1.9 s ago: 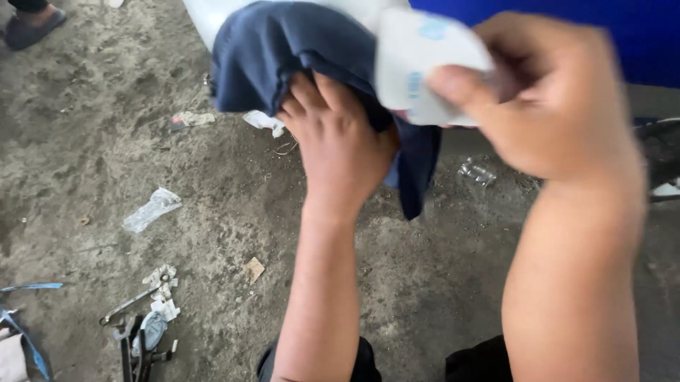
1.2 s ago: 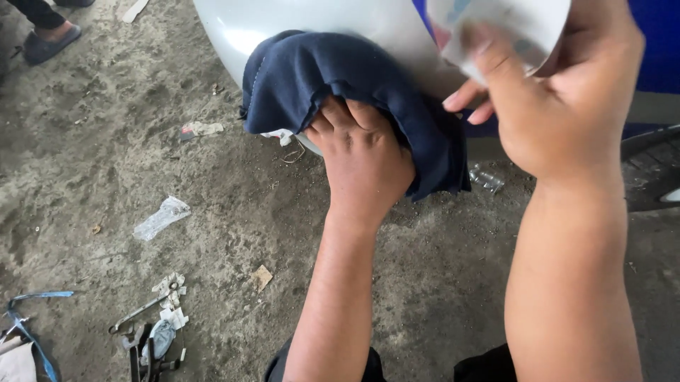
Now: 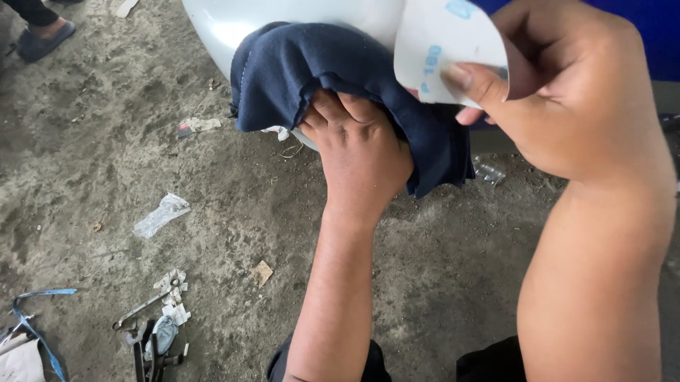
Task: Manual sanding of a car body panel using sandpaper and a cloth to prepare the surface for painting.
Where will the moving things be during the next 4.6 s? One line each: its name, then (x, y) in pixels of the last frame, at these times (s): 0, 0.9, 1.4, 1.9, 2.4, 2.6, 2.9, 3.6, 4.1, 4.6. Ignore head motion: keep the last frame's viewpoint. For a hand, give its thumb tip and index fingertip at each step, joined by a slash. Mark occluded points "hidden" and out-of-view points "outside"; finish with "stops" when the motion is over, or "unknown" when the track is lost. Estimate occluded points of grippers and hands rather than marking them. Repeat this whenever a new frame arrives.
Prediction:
navy blue cloth: (340, 67) (342, 67) (343, 68) (341, 68) (343, 66) (341, 68) (338, 67) (305, 70) (362, 38) (306, 62)
white-backed sandpaper disc: (448, 53) (498, 30) (484, 32) (459, 41) (437, 50) (429, 55) (441, 55) outside outside (422, 69)
left hand: (396, 112)/(337, 82) (397, 110)/(332, 81) (389, 117)/(335, 87) (398, 114)/(335, 87) (394, 116)/(340, 88) (385, 124)/(338, 94) (392, 112)/(332, 90) (371, 89)/(250, 59) (417, 122)/(381, 56) (363, 139)/(295, 68)
right hand: (447, 69)/(482, 65) (470, 18)/(488, 37) (460, 21)/(487, 47) (448, 42)/(474, 49) (435, 62)/(466, 67) (446, 75)/(456, 69) (450, 62)/(471, 65) (501, 49)/(535, 30) (524, 12)/(530, 2) (453, 80)/(450, 57)

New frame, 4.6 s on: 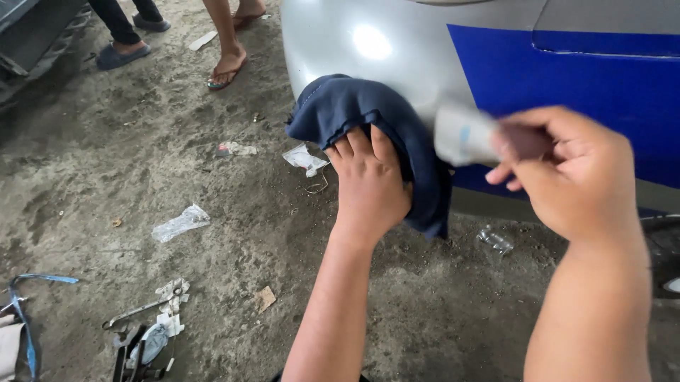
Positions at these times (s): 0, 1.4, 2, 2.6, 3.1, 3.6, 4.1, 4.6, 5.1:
navy blue cloth: (377, 115) (390, 127) (387, 126) (387, 126) (418, 110) (394, 107) (397, 116) stops
white-backed sandpaper disc: (475, 136) (564, 85) (549, 92) (486, 131) (565, 111) (501, 135) (506, 109) (560, 95) (526, 97)
left hand: (408, 182)/(370, 117) (405, 177)/(381, 131) (406, 176)/(376, 127) (406, 177)/(377, 127) (439, 180)/(451, 141) (443, 173)/(402, 116) (435, 183)/(400, 122) stops
right hand: (499, 148)/(498, 131) (580, 92)/(576, 84) (567, 98)/(592, 96) (510, 137)/(518, 126) (565, 124)/(572, 123) (517, 138)/(530, 130) (534, 129)/(542, 119) (570, 95)/(568, 92) (541, 109)/(565, 114)

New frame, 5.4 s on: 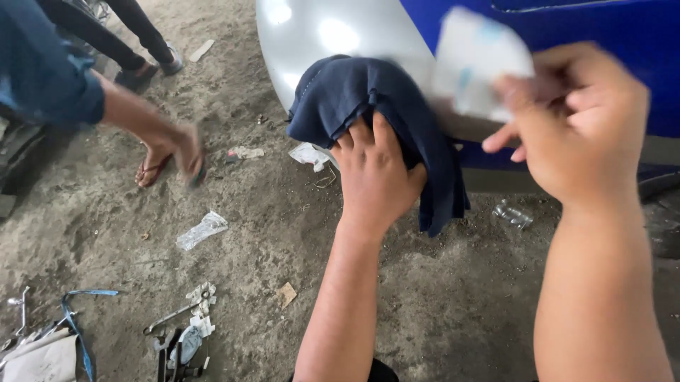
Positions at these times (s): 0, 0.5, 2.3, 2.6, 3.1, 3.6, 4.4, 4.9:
navy blue cloth: (380, 102) (376, 101) hidden (362, 85) (388, 108) (377, 114) (370, 113) (366, 118)
white-backed sandpaper disc: (483, 67) (449, 104) (482, 63) (464, 70) (468, 66) (439, 80) (462, 77) (411, 106)
right hand: (499, 81)/(520, 75) (480, 115)/(484, 105) (474, 103)/(493, 61) (477, 80)/(504, 75) (465, 72)/(494, 71) (440, 82)/(464, 72) (485, 60)/(527, 51) (446, 92)/(439, 85)

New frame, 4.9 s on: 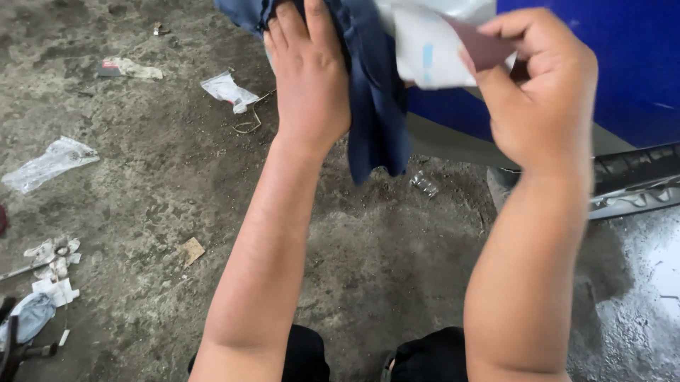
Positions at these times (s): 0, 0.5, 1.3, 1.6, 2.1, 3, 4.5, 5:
navy blue cloth: (363, 53) (364, 61) (366, 70) (366, 70) (367, 70) (401, 66) (373, 67) (369, 53)
white-backed sandpaper disc: (441, 48) (435, 61) (463, 42) (470, 46) (462, 52) (537, 43) (479, 47) (485, 44)
left hand: (320, 57)/outside (319, 63)/outside (322, 66)/(325, 15) (319, 67)/(323, 14) (324, 67)/(325, 13) (405, 64)/(345, 3) (380, 98)/(340, 4) (368, 92)/outside
right hand: (484, 41)/(485, 30) (477, 35)/(488, 34) (493, 30)/(503, 23) (498, 29)/(525, 17) (503, 36)/(528, 32) (534, 34)/(561, 36) (496, 42)/(495, 65) (488, 41)/(504, 41)

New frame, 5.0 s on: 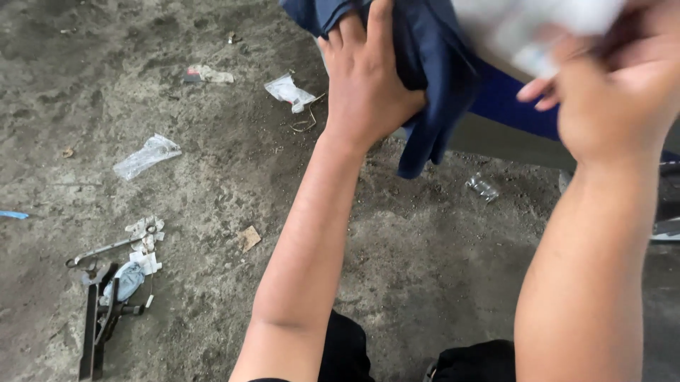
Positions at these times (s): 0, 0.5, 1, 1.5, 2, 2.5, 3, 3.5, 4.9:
navy blue cloth: (420, 48) (413, 51) (411, 50) (421, 17) (504, 56) (416, 28) (378, 4) (368, 3) (379, 4)
white-backed sandpaper disc: (552, 30) (534, 33) (555, 33) (588, 34) (642, 5) (535, 22) (524, 22) (518, 34) (533, 3)
left hand: (418, 88)/outside (412, 84)/outside (413, 78)/outside (426, 62)/(428, 13) (522, 156)/(536, 80) (459, 85)/(385, 11) (436, 61)/(372, 5) (422, 34)/(380, 6) (442, 38)/(394, 5)
right hand: (556, 27)/(577, 25) (552, 23)/(573, 25) (567, 16)/(577, 44) (579, 46)/(626, 34) (625, 13)/(650, 10) (575, 29)/(605, 24) (543, 33)/(575, 32) (559, 38)/(588, 29) (553, 39)/(573, 28)

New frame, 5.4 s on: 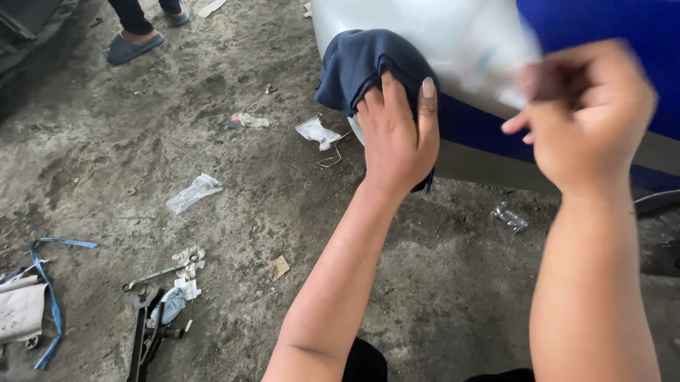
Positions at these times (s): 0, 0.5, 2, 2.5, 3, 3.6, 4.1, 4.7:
navy blue cloth: (377, 69) (375, 71) (467, 73) (443, 71) (419, 74) (417, 73) (410, 70) (411, 71)
white-backed sandpaper disc: (497, 62) (481, 87) outside (621, 24) (545, 33) (546, 30) (551, 32) (537, 48)
left hand: (428, 92)/(389, 69) (427, 92)/(389, 70) (496, 127)/(502, 101) (491, 124)/(473, 93) (480, 115)/(432, 82) (467, 114)/(419, 77) stops
right hand: (529, 83)/(543, 77) (526, 83)/(537, 85) outside (635, 33)/(654, 56) (553, 58)/(570, 67) (567, 63)/(580, 71) (552, 70)/(576, 68) (569, 75)/(582, 76)

